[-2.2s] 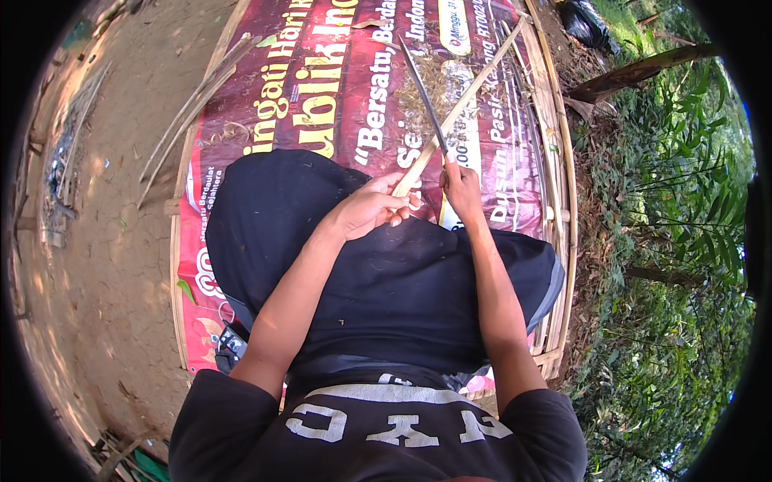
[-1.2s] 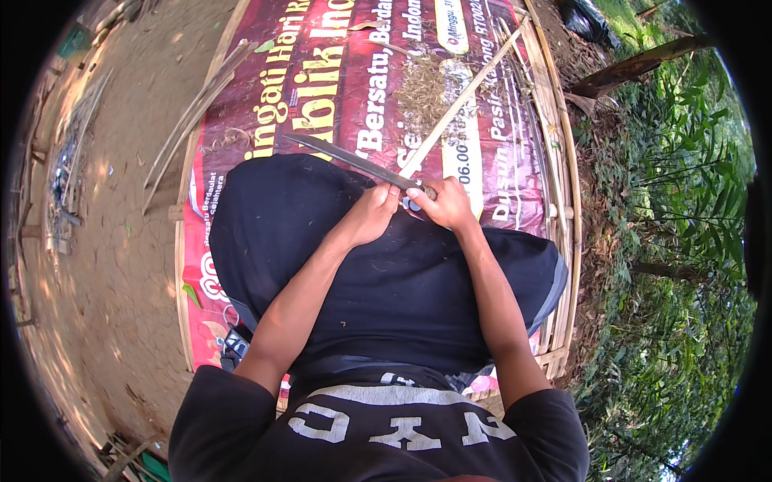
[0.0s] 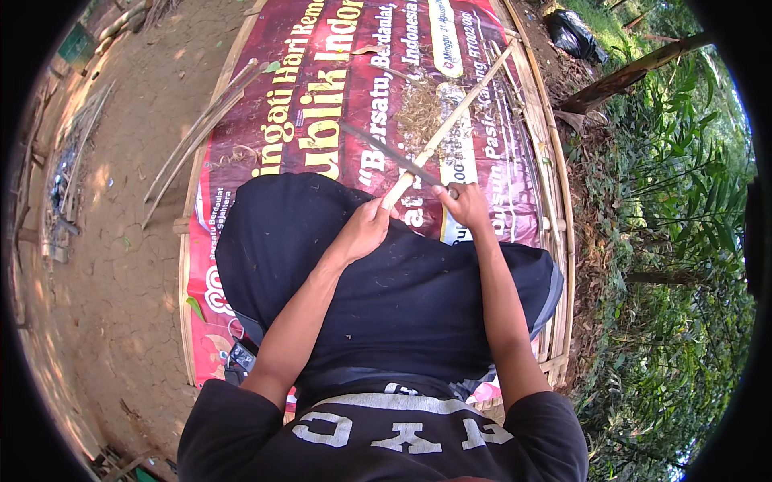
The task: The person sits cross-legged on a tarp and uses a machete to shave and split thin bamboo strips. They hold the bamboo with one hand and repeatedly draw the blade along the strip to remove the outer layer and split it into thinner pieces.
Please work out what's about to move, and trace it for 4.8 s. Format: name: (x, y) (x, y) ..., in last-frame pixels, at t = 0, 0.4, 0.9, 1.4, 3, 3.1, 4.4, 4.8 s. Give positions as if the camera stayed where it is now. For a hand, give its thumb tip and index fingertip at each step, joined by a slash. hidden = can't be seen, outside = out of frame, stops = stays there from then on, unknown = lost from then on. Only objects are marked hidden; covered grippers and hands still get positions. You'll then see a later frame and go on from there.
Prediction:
machete: (401, 160) (420, 155) (478, 131) (362, 177) (361, 195) (362, 194) (407, 161) (393, 175)
right hand: (434, 191)/(452, 200) (443, 185)/(460, 204) (484, 167)/(482, 192) (405, 209)/(418, 221) (404, 218)/(420, 219) (405, 218)/(421, 219) (437, 193)/(455, 205) (424, 200)/(441, 203)

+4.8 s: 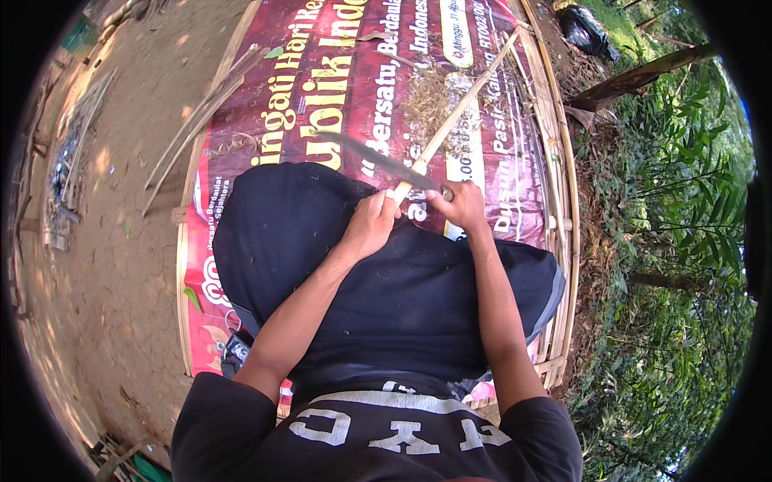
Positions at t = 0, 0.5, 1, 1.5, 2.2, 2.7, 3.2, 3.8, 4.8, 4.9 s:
machete: (393, 166) (367, 180) (369, 186) (445, 132) (495, 148) (486, 132) (467, 118) (410, 136) (469, 122) (466, 119)
long flat bamboo strip: (449, 123) (450, 119) (450, 121) (455, 119) (474, 148) (459, 161) (431, 126) (380, 152) (431, 133) (430, 130)
left hand: (393, 191)/(395, 212) (391, 187)/(395, 210) (395, 189)/(397, 210) (398, 189)/(405, 215) (430, 247)/(416, 262) (409, 206)/(409, 215) (362, 143)/(366, 137) (326, 79)/(330, 88) (409, 119)/(403, 96) (390, 109)/(380, 76)
right hand: (425, 192)/(442, 196) (418, 201)/(437, 202) (419, 204)/(440, 206) (462, 171)/(467, 195) (465, 163)/(468, 173) (449, 166)/(453, 175) (442, 200)/(433, 192) (413, 230)/(406, 220) (446, 209)/(438, 202) (444, 209)/(438, 202)

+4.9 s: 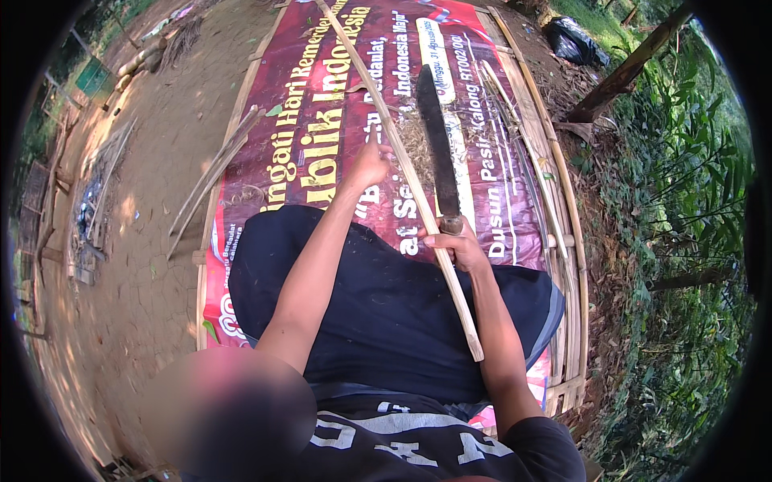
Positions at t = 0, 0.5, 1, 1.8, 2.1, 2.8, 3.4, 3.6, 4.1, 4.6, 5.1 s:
machete: (440, 154) (417, 161) (499, 187) (482, 188) (484, 182) (374, 199) (409, 211) (398, 198) (401, 208) (387, 217) (383, 230)
long flat bamboo strip: (409, 170) (381, 201) (304, 230) (357, 288) (366, 282) (349, 286) (359, 293) (356, 290) (361, 295) (365, 293) (362, 301)
left hand: (380, 155)/(368, 125) (352, 161)/(357, 155) (310, 238)/(291, 232) (359, 289)/(340, 287) (407, 219)/(414, 232) (379, 222)/(382, 242) (392, 224)/(393, 246) (386, 215)/(392, 237) (399, 226)/(400, 246) (403, 228)/(403, 249) (405, 236)/(404, 255)
right hand: (428, 241)/(424, 235) (432, 224)/(406, 221) (492, 186)/(471, 192) (470, 189)/(460, 203) (469, 192)/(464, 210) (417, 239)/(420, 232) (458, 226)/(463, 226) (446, 231)/(451, 231) (450, 238)/(454, 236) (445, 242)/(450, 239) (444, 240)/(448, 238)

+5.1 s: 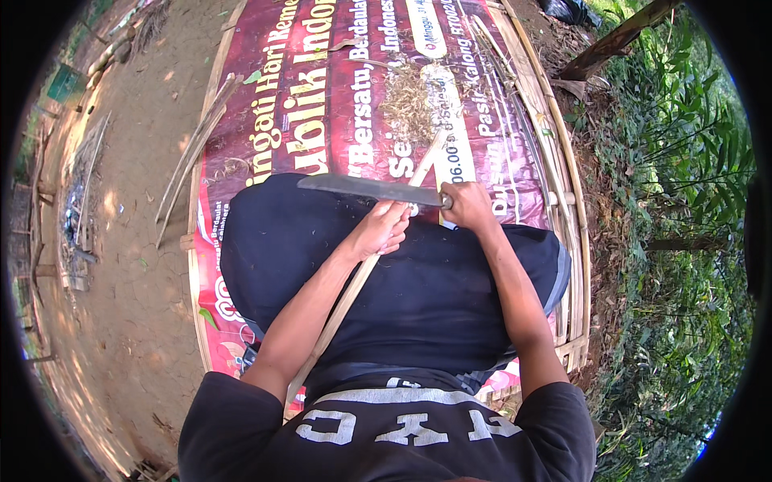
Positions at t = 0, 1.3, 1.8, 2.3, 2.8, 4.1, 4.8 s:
machete: (379, 190) (476, 127) (441, 127) (367, 182) (374, 170) (364, 189) (363, 178)
left hand: (405, 196)/(405, 216) (398, 207)/(398, 228) (389, 179)/(400, 198) (399, 186)/(403, 209) (399, 186)/(404, 204) (383, 183)/(388, 198) (398, 184)/(400, 205)
right hand: (444, 199)/(448, 196) (493, 169)/(497, 170) (458, 176)/(471, 185) (416, 204)/(437, 200) (421, 196)/(440, 198) (413, 206)/(432, 198) (415, 198)/(438, 196)

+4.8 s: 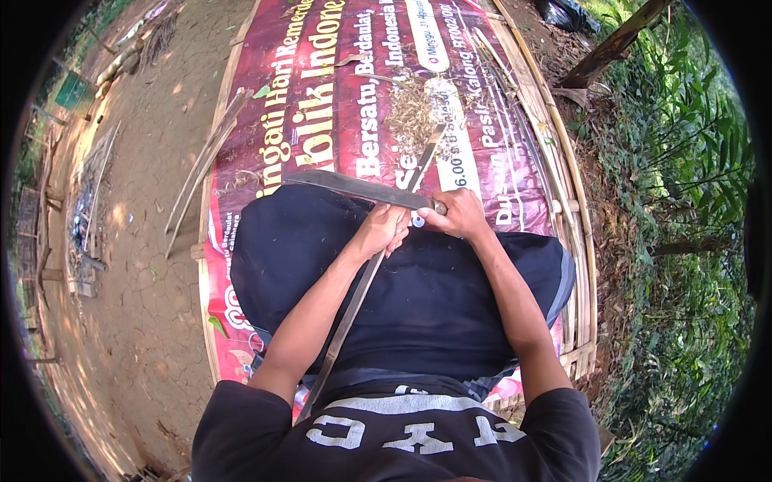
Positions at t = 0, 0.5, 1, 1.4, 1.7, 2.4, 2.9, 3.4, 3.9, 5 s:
machete: (369, 190) (374, 194) (414, 168) (412, 176) (394, 184) (459, 133) (364, 201) (386, 184) (403, 181) (458, 117)
left hand: (403, 195)/(406, 216) (404, 200)/(407, 216) (401, 204)/(401, 224) (409, 206)/(409, 224) (408, 204)/(407, 220) (389, 191)/(406, 210) (409, 218)/(414, 207) (405, 207)/(403, 198) (410, 214)/(410, 209) (389, 196)/(401, 207)
right hand: (421, 209)/(442, 206) (428, 203)/(451, 205) (445, 193)/(465, 200) (449, 198)/(468, 199) (434, 207)/(458, 206) (472, 165)/(476, 189) (412, 217)/(431, 214) (426, 203)/(443, 200) (437, 195)/(456, 198) (476, 160)/(478, 184)

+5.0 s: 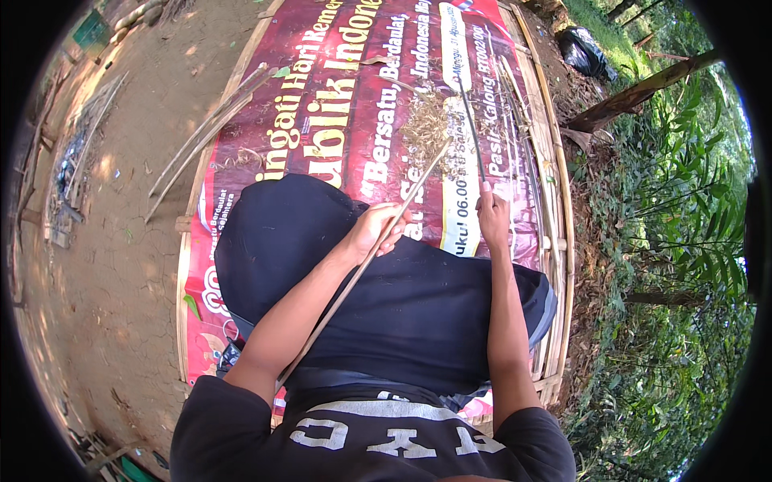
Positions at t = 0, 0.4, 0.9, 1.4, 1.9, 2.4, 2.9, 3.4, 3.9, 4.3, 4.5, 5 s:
machete: (475, 142) (373, 192) (373, 208) (414, 195) (447, 179) (436, 163) (375, 200) (426, 167) (500, 164) (429, 164) (381, 192) (371, 202)
left hand: (397, 206)/(407, 219) (402, 208)/(402, 228) (404, 214)/(397, 234) (413, 199)/(414, 220) (393, 208)/(399, 223) (391, 184)/(395, 201) (411, 208)/(411, 229) (414, 205)/(415, 222) (405, 207)/(407, 222) (408, 206)/(413, 222) (408, 212)/(412, 230) (409, 216)/(405, 234)
right hand: (484, 187)/(480, 209) (415, 227)/(430, 233) (419, 229)/(435, 222) (447, 220)/(467, 214) (471, 213)/(491, 215) (458, 206)/(476, 219) (424, 225)/(450, 220) (455, 206)/(475, 218) (502, 190)/(506, 212) (455, 202)/(465, 218) (420, 222)/(437, 226) (416, 228)/(432, 224)

